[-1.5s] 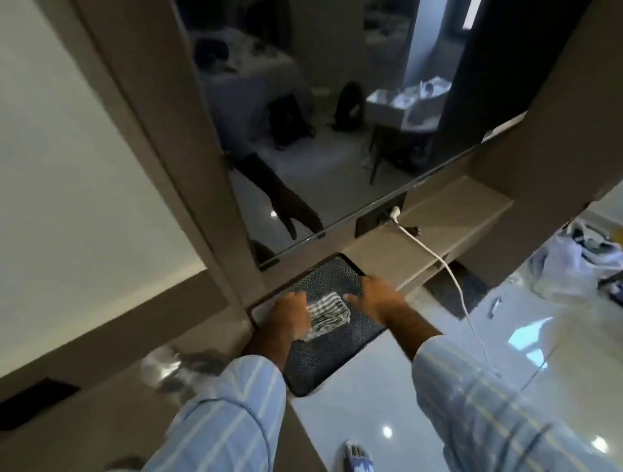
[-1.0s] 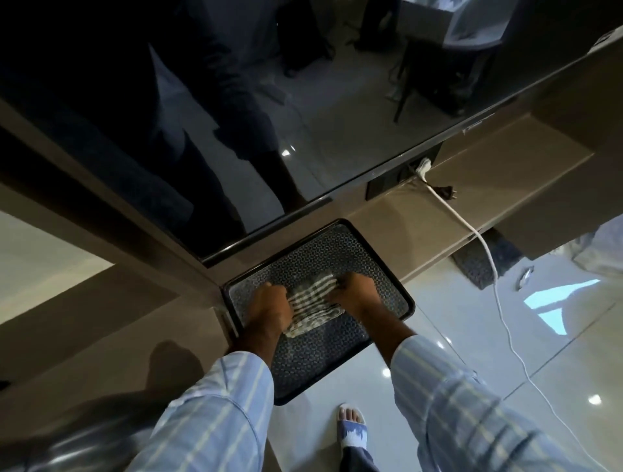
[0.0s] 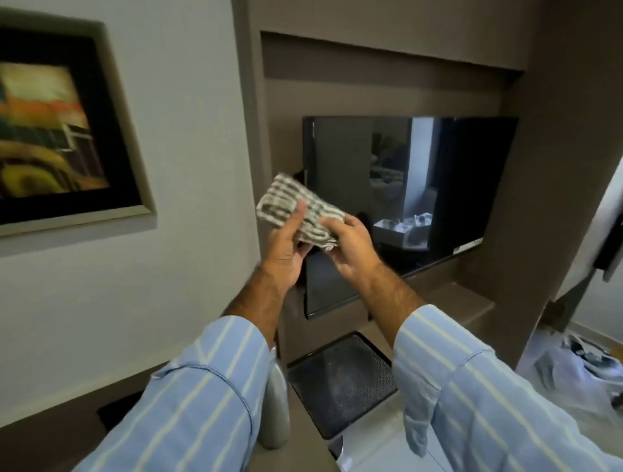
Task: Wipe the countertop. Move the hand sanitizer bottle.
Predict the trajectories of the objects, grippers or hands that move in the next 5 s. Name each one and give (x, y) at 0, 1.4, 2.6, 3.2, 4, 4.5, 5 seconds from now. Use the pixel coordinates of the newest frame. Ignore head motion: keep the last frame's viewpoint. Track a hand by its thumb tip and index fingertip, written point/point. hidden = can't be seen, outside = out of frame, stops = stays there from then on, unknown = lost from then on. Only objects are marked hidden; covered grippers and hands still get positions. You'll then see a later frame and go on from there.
checkered cloth: (300, 211) (245, 368) (189, 458) (155, 428) (199, 458) outside outside
hand sanitizer bottle with green pump: (184, 462) (184, 462) hidden (170, 454) (200, 396) (197, 421) (173, 457)
left hand: (296, 206)/(305, 208) (252, 374)/(251, 368) outside/(183, 441) (163, 432)/(171, 426) (232, 462)/(225, 454) outside outside
right hand: (315, 224)/(320, 219) (257, 329)/(252, 340) outside/(181, 460) (169, 469)/(177, 444) (204, 405)/(212, 381) (201, 434)/(210, 403) outside/(190, 448)

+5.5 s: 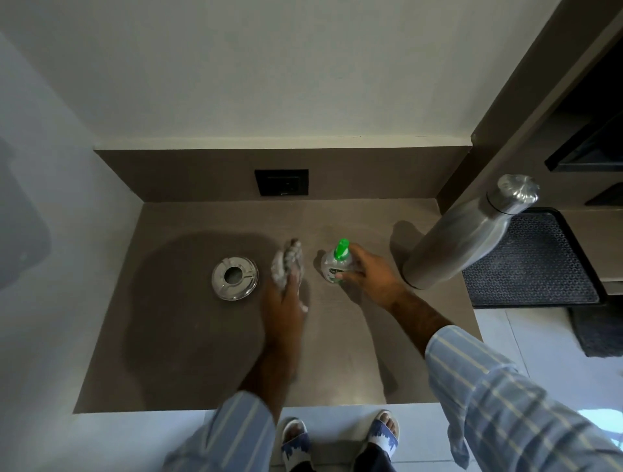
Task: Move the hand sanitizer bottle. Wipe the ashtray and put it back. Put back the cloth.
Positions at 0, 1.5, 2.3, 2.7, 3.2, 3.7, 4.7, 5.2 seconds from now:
checkered cloth: (288, 265) (213, 249) (234, 259) (223, 251) (188, 313) (260, 289) (185, 295) outside
round steel ashtray: (235, 278) (234, 276) (241, 238) (237, 273) (259, 190) (244, 222) (248, 260) (250, 277)
left hand: (294, 270)/(287, 259) (214, 254)/(212, 263) (237, 276)/(238, 259) (231, 266)/(239, 258) (196, 332)/(179, 311) (251, 313)/(263, 287) (165, 287)/(171, 273) (382, 15)/outside
right hand: (337, 279)/(340, 254) (252, 267)/(246, 276) (257, 232)/(217, 247) (244, 242)/(212, 251) (283, 167)/(260, 173) (251, 211)/(242, 214) (201, 248)/(209, 278) outside

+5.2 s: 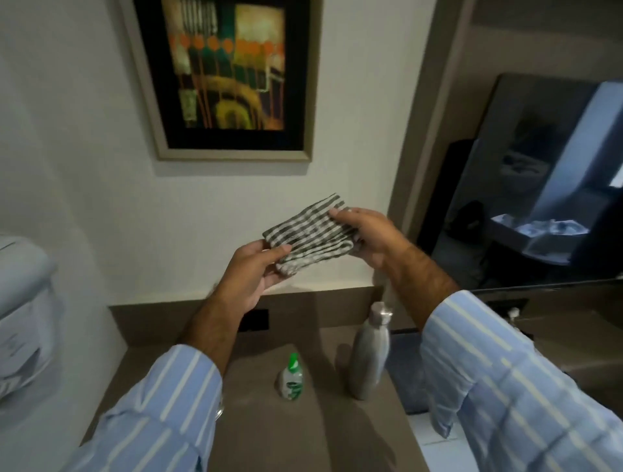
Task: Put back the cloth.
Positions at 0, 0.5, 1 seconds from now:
checkered cloth: (310, 235) (483, 281) (440, 366)
left hand: (288, 251)/(290, 245) (456, 281)/(456, 280) (423, 365)/(423, 363)
right hand: (328, 218)/(328, 220) (503, 285)/(504, 288) (453, 366)/(453, 369)

